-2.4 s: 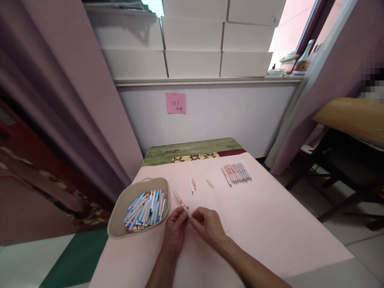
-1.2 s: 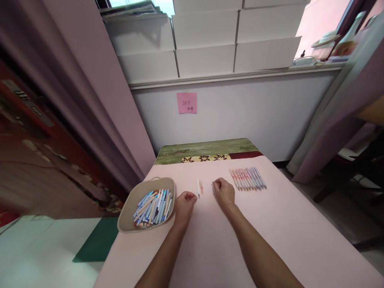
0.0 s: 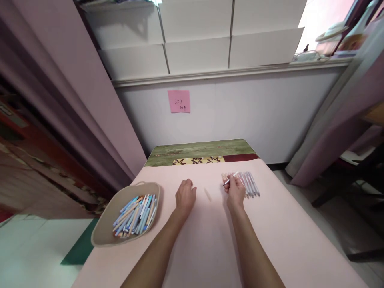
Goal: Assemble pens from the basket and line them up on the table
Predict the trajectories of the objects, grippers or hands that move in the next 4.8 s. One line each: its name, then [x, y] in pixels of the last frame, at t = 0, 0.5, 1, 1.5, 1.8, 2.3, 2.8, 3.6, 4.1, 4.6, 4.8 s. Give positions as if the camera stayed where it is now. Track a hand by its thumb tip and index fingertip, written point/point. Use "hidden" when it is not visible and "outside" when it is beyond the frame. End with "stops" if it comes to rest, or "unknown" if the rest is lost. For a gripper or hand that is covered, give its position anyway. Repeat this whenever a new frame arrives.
white pen refill: [231, 178] [228, 173] [203, 180] [201, 182] [197, 185] [173, 202] [175, 205] [191, 198] stops
pink patterned pen barrel: [190, 192] [190, 192] [190, 192] [190, 192] [190, 192] [191, 191] [193, 176] stops
pale peach pen grip: [208, 194] [197, 188] [185, 200] [184, 201] [186, 204] [169, 213] [168, 229] [182, 223] [181, 226] stops
left hand: [196, 189]/[194, 190] [199, 188]/[200, 191] [183, 204]/[179, 201] [182, 204]/[178, 202] [186, 208]/[185, 203] [171, 215]/[169, 211] [173, 221]/[173, 216] [188, 216]/[188, 212] [187, 218]/[188, 214] stops
right hand: [232, 174]/[229, 177] [228, 171]/[226, 174] [198, 182]/[197, 185] [196, 183]/[195, 187] [190, 187]/[189, 190] [189, 193]/[194, 193] [188, 183]/[191, 177] [187, 182]/[186, 180] [184, 186]/[183, 184] stops

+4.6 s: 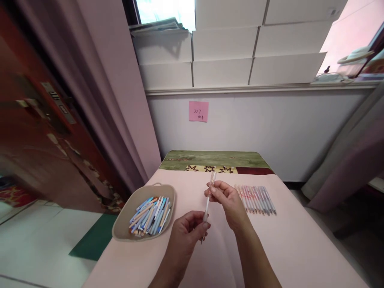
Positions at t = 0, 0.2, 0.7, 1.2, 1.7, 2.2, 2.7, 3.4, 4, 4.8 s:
pink patterned pen barrel: [212, 182] [211, 182] [205, 193] [204, 194] [203, 195] [204, 195] [204, 196] [199, 193] [217, 196] [234, 188]
pale peach pen grip: [203, 230] [203, 231] [203, 227] [203, 229] [203, 229] [204, 227] [204, 227] [199, 221] [219, 214] [237, 202]
left hand: [210, 222]/[209, 219] [210, 223]/[209, 219] [205, 219]/[210, 215] [207, 219]/[208, 215] [207, 219]/[208, 215] [208, 217]/[209, 214] [207, 217]/[207, 214] [206, 214]/[202, 215] [224, 206]/[220, 208] [238, 193]/[237, 190]
right hand: [211, 187]/[208, 186] [210, 190]/[208, 188] [207, 199]/[199, 193] [205, 202]/[197, 201] [205, 199]/[196, 204] [201, 203]/[199, 207] [201, 203]/[202, 205] [192, 204]/[201, 207] [262, 197]/[258, 204] [276, 202]/[277, 200]

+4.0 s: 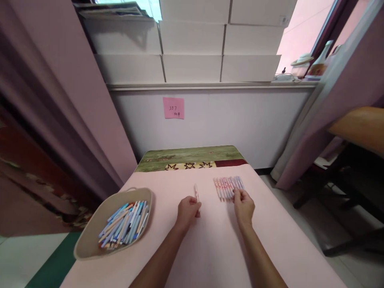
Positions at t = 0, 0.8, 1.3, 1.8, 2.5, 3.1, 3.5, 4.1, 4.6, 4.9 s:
beige basket of pen parts: [116, 223] [116, 223] [116, 223] [116, 223] [116, 223] [116, 223] [116, 223] [117, 222] [117, 212] [117, 213]
pink patterned pen barrel: [196, 194] [213, 183] [215, 188] stops
pale peach pen grip: [199, 210] [216, 195] [218, 199] stops
left hand: [202, 202]/[199, 204] [216, 187]/[215, 184] [197, 233]/[200, 224] outside outside outside outside [115, 249]/[120, 245] [113, 241]/[116, 238] [117, 240]/[120, 237]
right hand: [235, 188]/[232, 194] [248, 190]/[249, 188] [249, 190]/[252, 187] [201, 222]/[203, 231] [201, 225]/[204, 230] [201, 227]/[203, 230] [201, 226]/[202, 231] [200, 225]/[201, 231] [199, 221]/[201, 229] [202, 220]/[203, 227]

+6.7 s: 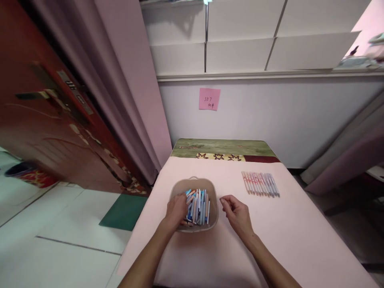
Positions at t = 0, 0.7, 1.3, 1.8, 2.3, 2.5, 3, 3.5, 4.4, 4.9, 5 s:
pale peach pen grip: hidden [176, 196] [185, 195] [180, 195] [179, 195] [181, 197] [182, 196] [180, 197] [177, 190] [178, 193] [177, 193]
left hand: [187, 202]/[188, 203] [179, 202]/[178, 200] [188, 202]/[186, 201] [184, 200]/[183, 198] [184, 201]/[182, 200] [186, 203]/[184, 201] [187, 204]/[185, 202] [186, 204]/[185, 202] [181, 192]/[179, 193] [182, 197]/[181, 196] [182, 197]/[180, 196]
right hand: [223, 201]/[221, 204] [221, 199]/[220, 192] [208, 203]/[207, 205] [214, 207]/[207, 206] [210, 205]/[210, 207] [210, 203]/[211, 206] [211, 203]/[210, 205] [210, 203]/[210, 205] [207, 192]/[206, 195] [203, 197]/[201, 197] unknown

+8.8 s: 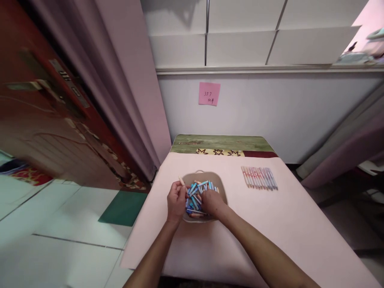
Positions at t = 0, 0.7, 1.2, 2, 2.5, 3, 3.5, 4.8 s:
pale peach pen grip: [182, 182] [177, 185] [179, 186] [194, 188] [208, 195] [208, 195] [184, 202] [178, 202]
white pen refill: hidden hidden hidden [208, 179] [219, 168] [213, 177] [181, 192] [176, 191]
left hand: [186, 186]/[187, 186] [181, 186]/[181, 186] [185, 190]/[184, 190] [198, 195]/[198, 194] [212, 202]/[211, 201] [211, 204]/[213, 201] [186, 205]/[186, 199] [181, 199]/[181, 195]
right hand: [199, 197]/[203, 200] [194, 215]/[198, 202] [198, 201]/[200, 201] [207, 184]/[208, 187] [216, 174]/[217, 176] [210, 185]/[211, 187] [226, 179]/[225, 181] [209, 197]/[207, 197]

